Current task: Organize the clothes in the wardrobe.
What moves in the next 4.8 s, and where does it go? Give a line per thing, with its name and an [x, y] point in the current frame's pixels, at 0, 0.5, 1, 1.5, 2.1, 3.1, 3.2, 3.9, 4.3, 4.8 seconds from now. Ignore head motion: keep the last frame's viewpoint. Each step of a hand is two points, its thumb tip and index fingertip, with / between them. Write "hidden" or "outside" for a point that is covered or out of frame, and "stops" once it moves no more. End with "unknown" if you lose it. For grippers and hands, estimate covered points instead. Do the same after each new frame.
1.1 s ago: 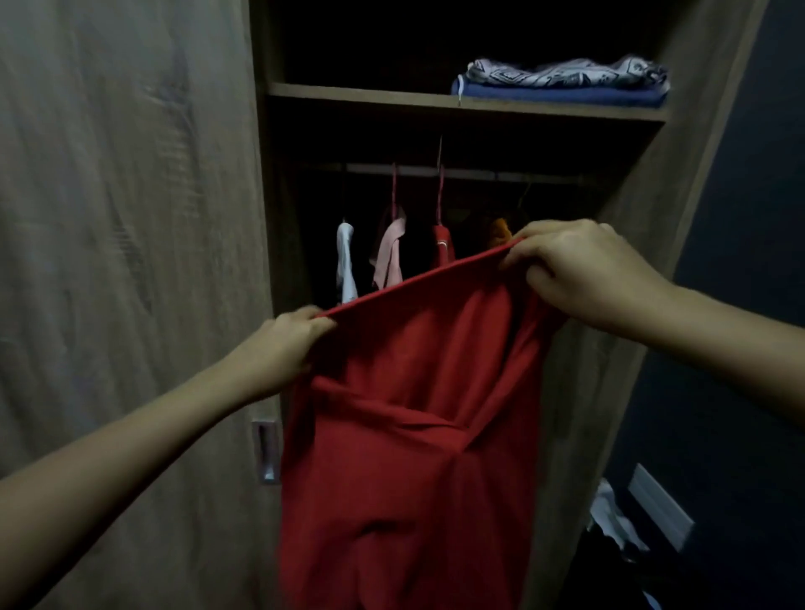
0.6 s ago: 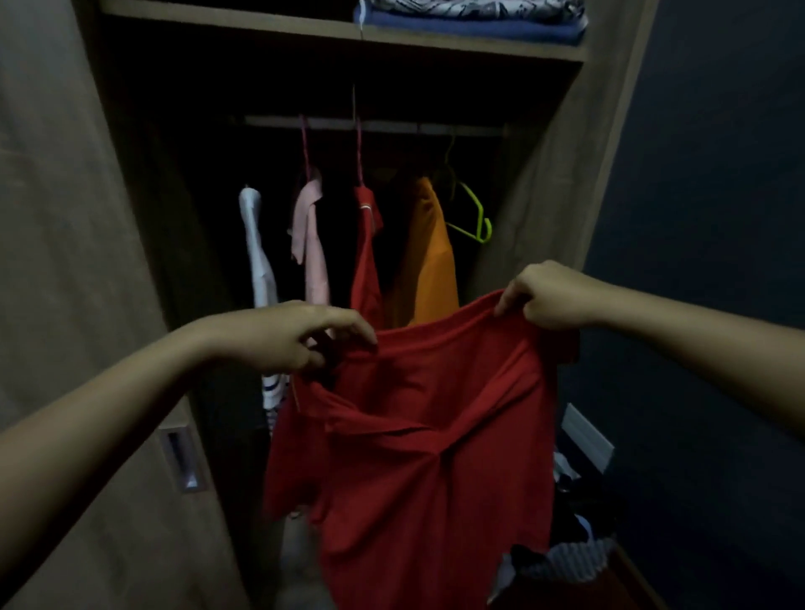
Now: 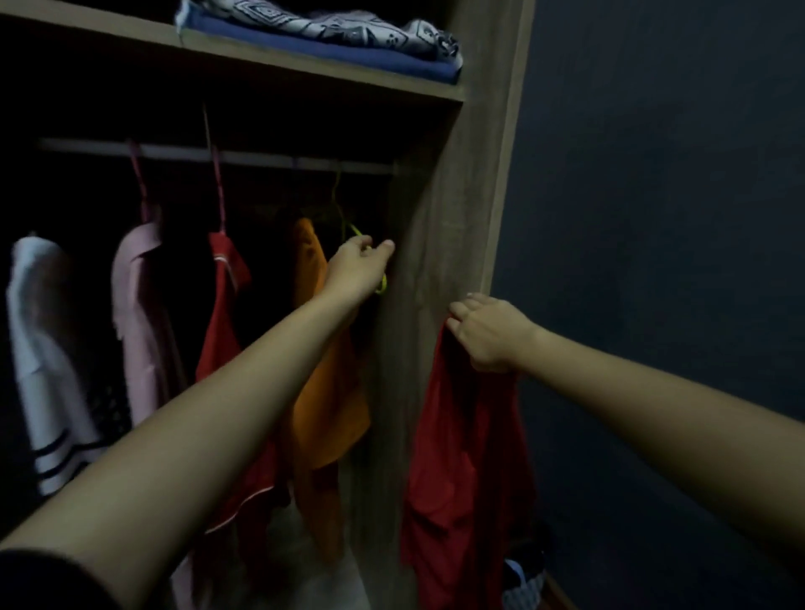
red polo shirt: [463, 478] [443, 474] [450, 478] [412, 449] [365, 552] [282, 604] outside outside outside [316, 538]
lime green plastic hanger: [356, 236] [365, 217] [316, 269] [125, 350] [156, 399] [203, 495] [186, 474] [51, 434] [238, 415] [383, 317]
left hand: [394, 239]/[368, 243] [393, 229]/[364, 221] [285, 336]/[293, 309] outside outside outside outside/[5, 527] outside outside/[17, 477] [298, 341]/[294, 356]
right hand: [461, 337]/[447, 314] [452, 326]/[444, 309] [454, 340]/[442, 315] [411, 306]/[415, 292] [173, 336]/[246, 318] [237, 434]/[265, 416] [232, 406]/[257, 417] [320, 360]/[301, 372] [333, 327]/[323, 296] [332, 317]/[344, 329]

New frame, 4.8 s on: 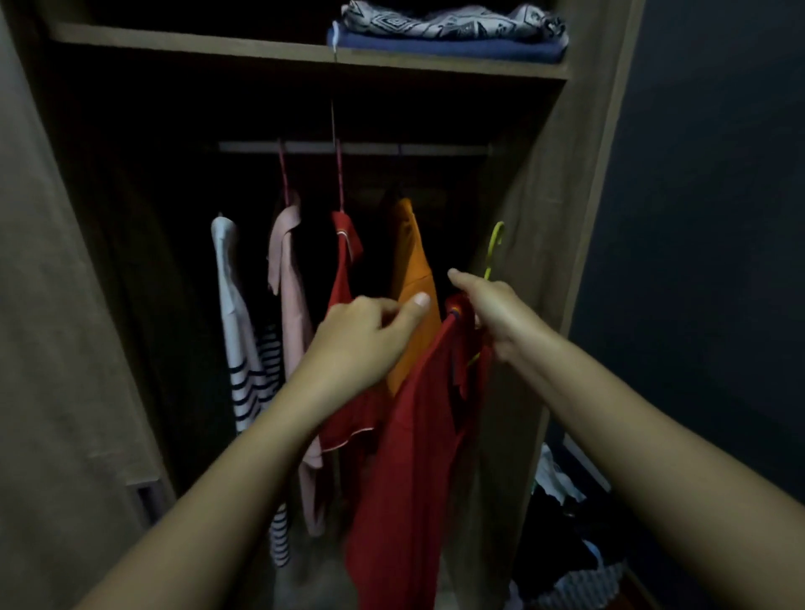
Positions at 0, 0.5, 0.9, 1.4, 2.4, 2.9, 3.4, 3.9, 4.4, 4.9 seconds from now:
red polo shirt: [413, 472] [493, 382] [469, 340] [473, 324] [463, 384] stops
lime green plastic hanger: [485, 279] [477, 219] [457, 182] [445, 187] [438, 188] hidden hidden hidden hidden hidden
wooden sliding wardrobe door: [57, 352] [57, 352] [57, 352] [57, 352] [57, 352] [57, 352] outside [8, 452] [195, 414] [318, 409]
left hand: [427, 289]/[417, 305] [423, 214]/[392, 195] [424, 227]/[411, 202] [416, 215]/[407, 203] [222, 222]/[199, 193] [195, 365]/[187, 323] [107, 462]/[109, 416] [150, 454]/[162, 413] [314, 434]/[331, 397] [437, 423]/[453, 385]
right hand: [443, 278]/[449, 291] [470, 247]/[466, 218] [454, 208]/[448, 197] [435, 197]/[442, 194] [314, 278]/[295, 244] [255, 469]/[230, 424] [165, 538]/[188, 546] [201, 553]/[216, 563] [366, 519]/[335, 495] [468, 505]/[444, 478]

